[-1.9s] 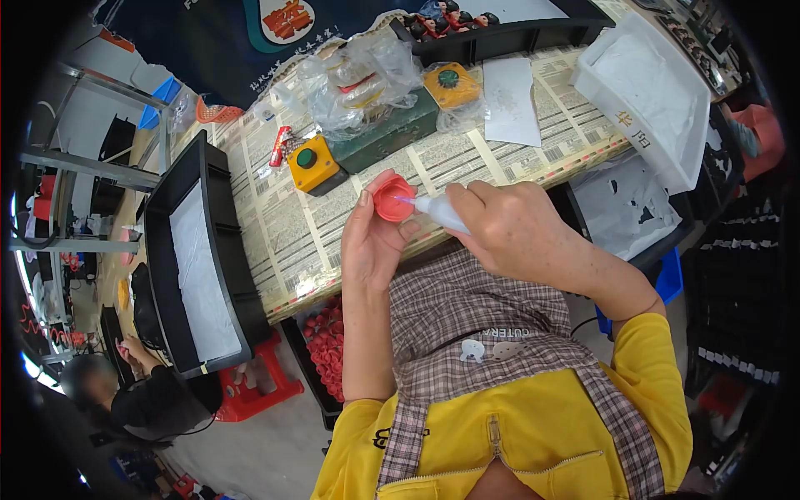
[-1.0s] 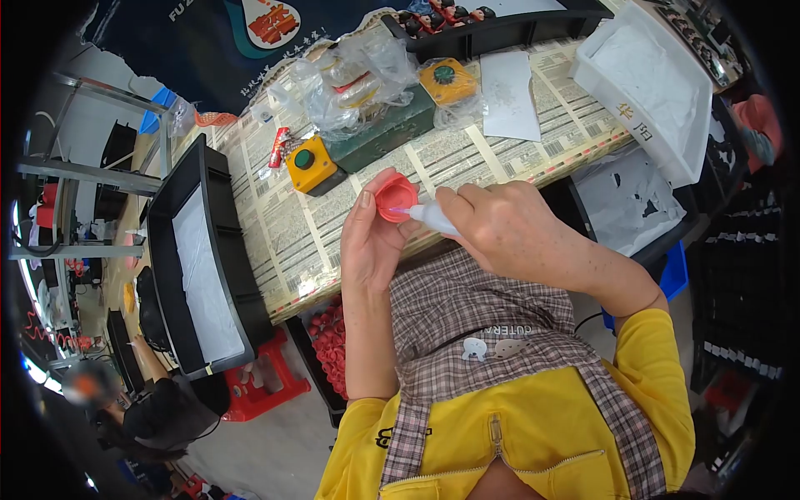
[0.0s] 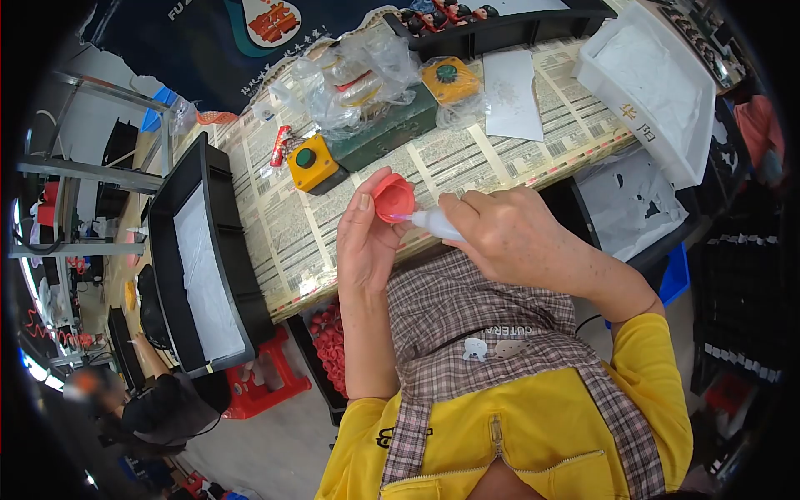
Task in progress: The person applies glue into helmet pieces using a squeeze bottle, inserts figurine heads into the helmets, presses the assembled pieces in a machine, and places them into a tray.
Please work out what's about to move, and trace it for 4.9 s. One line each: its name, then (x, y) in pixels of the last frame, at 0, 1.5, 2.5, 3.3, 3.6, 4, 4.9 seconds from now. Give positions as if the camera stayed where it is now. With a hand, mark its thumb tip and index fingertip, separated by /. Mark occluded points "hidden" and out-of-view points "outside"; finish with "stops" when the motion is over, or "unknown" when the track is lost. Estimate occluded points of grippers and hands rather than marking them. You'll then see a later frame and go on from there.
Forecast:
white glue squeeze bottle: (439, 224) (451, 208) (531, 139) stops
red helmet piece: (394, 200) (385, 193) (383, 195) (413, 176) (409, 172) (444, 154) (412, 180)
black-haired figurine head: hidden hidden hidden (678, 148) (678, 148) (674, 141) (667, 112)
left hand: (363, 194)/(387, 172) (361, 197)/(370, 166) (357, 200)/(365, 166) (392, 175)/(394, 149) (389, 169)/(389, 140) (427, 141)/(425, 122) (386, 178)/(402, 151)
right hand: (460, 239)/(457, 207) (469, 223)/(481, 213) (531, 162)/(542, 139) (655, 115)/(658, 114) (681, 123)/(683, 119) (676, 149)/(672, 142) (655, 127)/(655, 99)

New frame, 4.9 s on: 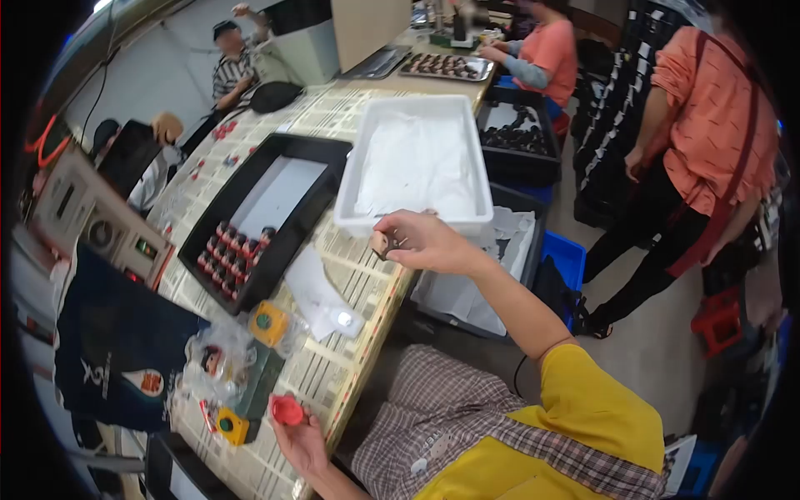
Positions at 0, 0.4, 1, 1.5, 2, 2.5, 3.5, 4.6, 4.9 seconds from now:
red helmet piece: (288, 410) (300, 411) (298, 413) (300, 409) (301, 405) (312, 409) (222, 426) hidden hidden
black-haired figurine head: (386, 242) (311, 393) (297, 414) (300, 411) (301, 406) (268, 412) (213, 417) hidden hidden
assembled figurine head with red helmet: (214, 360) (214, 360) (214, 360) (214, 360) (214, 360) (214, 360) (207, 361) (259, 231) (249, 235)
left hand: (271, 421)/(271, 395) (283, 424)/(282, 399) (295, 424)/(285, 400) unknown
right hand: (392, 257)/(380, 233) (329, 397)/(306, 377) (321, 419)/(293, 406) (321, 417)/(296, 404) (321, 415)/(294, 396) (313, 417)/(291, 401) (208, 370)/(200, 345) (253, 231)/(265, 220) (246, 230)/(248, 216)

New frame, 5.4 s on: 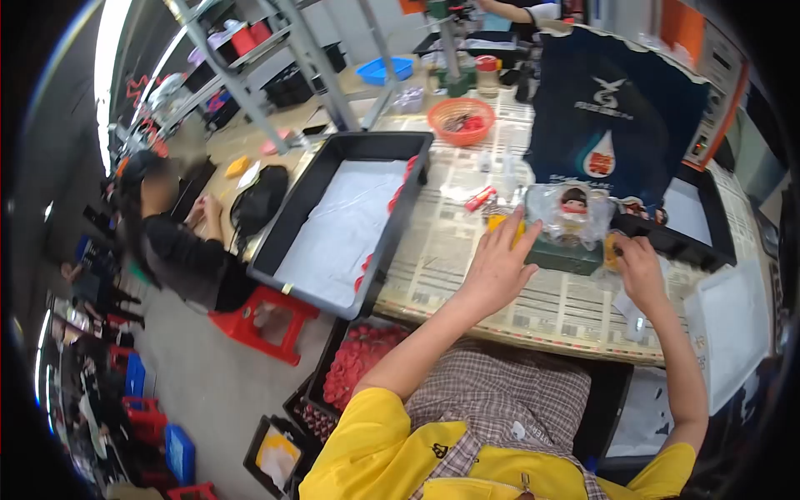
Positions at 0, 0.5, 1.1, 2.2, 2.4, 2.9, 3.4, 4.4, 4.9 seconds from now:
white glue squeeze bottle: (638, 321) (638, 321) (638, 321) (626, 337) (608, 338) (594, 329) (592, 329) (602, 327) (596, 332)
left hand: (529, 264)/(533, 220) (343, 241)/(343, 226) (362, 251)/(359, 248) (559, 285)/(573, 284) (558, 284)/(571, 282) (557, 281)/(570, 279) (562, 284)/(574, 281) (560, 285)/(570, 274) (555, 282)/(567, 269)
right hand: (624, 263)/(620, 238) (620, 264)/(616, 237) (664, 293)/(672, 267) (623, 348)/(637, 320) (610, 351)/(623, 331) (606, 346)/(614, 333) (601, 349)/(611, 324) (608, 346)/(618, 334) (602, 349)/(611, 342)

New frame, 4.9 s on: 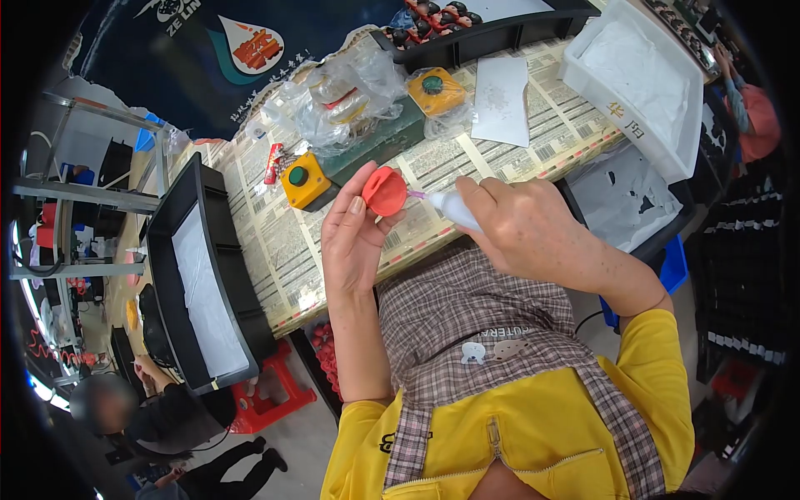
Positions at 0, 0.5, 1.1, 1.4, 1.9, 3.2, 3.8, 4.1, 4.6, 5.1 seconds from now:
white glue squeeze bottle: (458, 209) (452, 221) (502, 157) (518, 137) stops
red helmet piece: (385, 191) (394, 192) (404, 186) (402, 188) (425, 184) (396, 191) (406, 197) (421, 191) (435, 193) (431, 192)
black-haired figurine head: hidden hidden hidden (637, 90) hidden hidden (573, 127) (564, 124) (455, 183) (443, 190)
left hand: (359, 197)/(371, 166) (368, 197)/(379, 165) (380, 189)/(386, 159) (380, 194)/(386, 163) (400, 189)/(412, 158) (382, 192)/(396, 164) (380, 198)/(398, 172) (395, 194)/(410, 169) (421, 204)/(422, 172) (427, 208)/(422, 170)
right hand: (482, 222)/(485, 207) (473, 241)/(463, 200) (507, 150)/(530, 116) (591, 94)/(608, 84) (605, 98)/(603, 94) (559, 151)/(565, 136) (562, 139)/(575, 120) (558, 135)/(566, 115) (466, 206)/(466, 164) (454, 213)/(450, 172)

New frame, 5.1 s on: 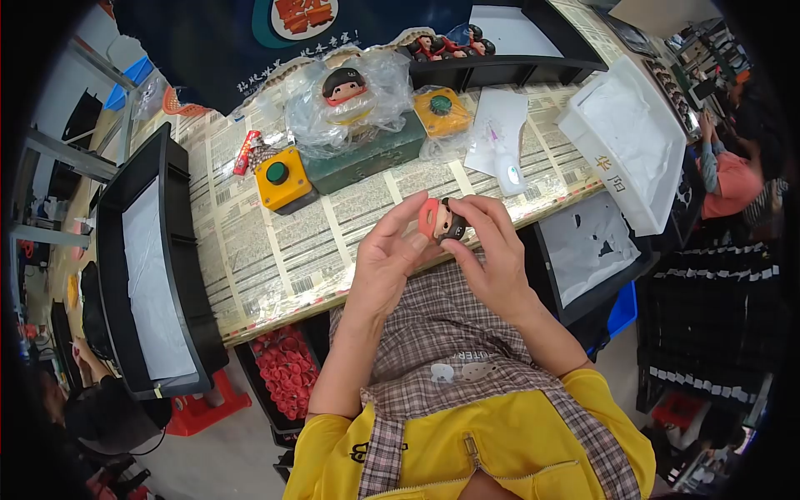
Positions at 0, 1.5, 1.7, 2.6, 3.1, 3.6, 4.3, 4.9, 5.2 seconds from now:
red helmet piece: (348, 97) (348, 97) (347, 100) (344, 106) (370, 95) (397, 85) (462, 18) hidden hidden
black-haired figurine head: (344, 85) (344, 85) (343, 87) (345, 93) (349, 89) (410, 68) (470, 13) hidden hidden
red helmet piece: (429, 219) (326, 246) (283, 247) (289, 148) (276, 132) (342, 90) hidden hidden (361, 97)
black-haired figurine head: (450, 221) (335, 228) (285, 229) (288, 128) (275, 115) (335, 78) hidden hidden (358, 81)
left hand: (423, 234)/(422, 194) (318, 242)/(313, 193) (281, 244)/(272, 203) (285, 144)/(272, 123) (278, 131)/(265, 114) (337, 88)/(328, 96) (336, 116)/(324, 101) (291, 104)/(288, 123) (256, 105)/(266, 94)
right hand: (450, 244)/(458, 203) (396, 133)/(398, 85) (348, 107)/(357, 70) (347, 99)/(356, 80) (347, 95)/(353, 87) (420, 69)/(410, 53) (467, 14)/(476, 15) (468, 27)/(462, 13) (456, 124)/(454, 109)

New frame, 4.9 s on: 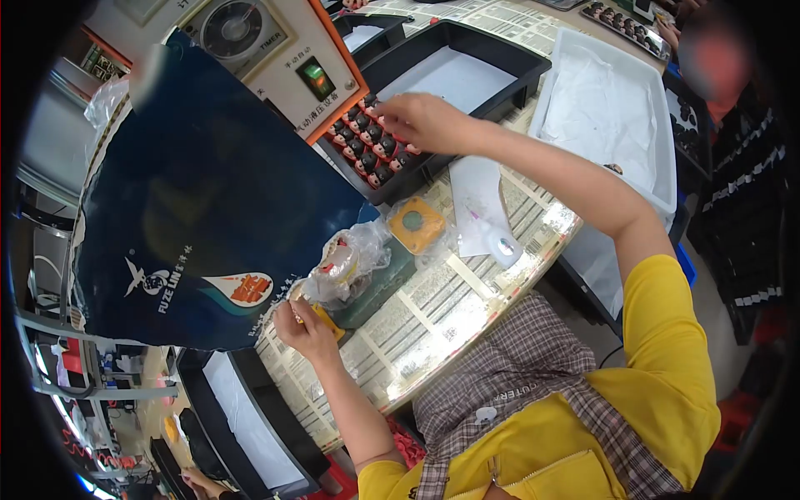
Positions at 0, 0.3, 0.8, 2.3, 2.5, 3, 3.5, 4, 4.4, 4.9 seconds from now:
black fabric bag: hidden hidden (692, 323) (644, 306) (650, 306) (660, 313) (653, 308) stops
left hand: (292, 292)/(299, 302) (268, 314)/(271, 297) (447, 406)/(442, 380) (552, 363)/(554, 357) stops
right hand: (394, 133)/(383, 119) (426, 241)/(418, 229) (667, 271)/(673, 261) (651, 305)/(653, 307) (666, 302)/(667, 304) (663, 306)/(663, 305) (670, 318)/(669, 314) (663, 324)/(662, 323) (655, 328)/(655, 326) (668, 320)/(669, 318)

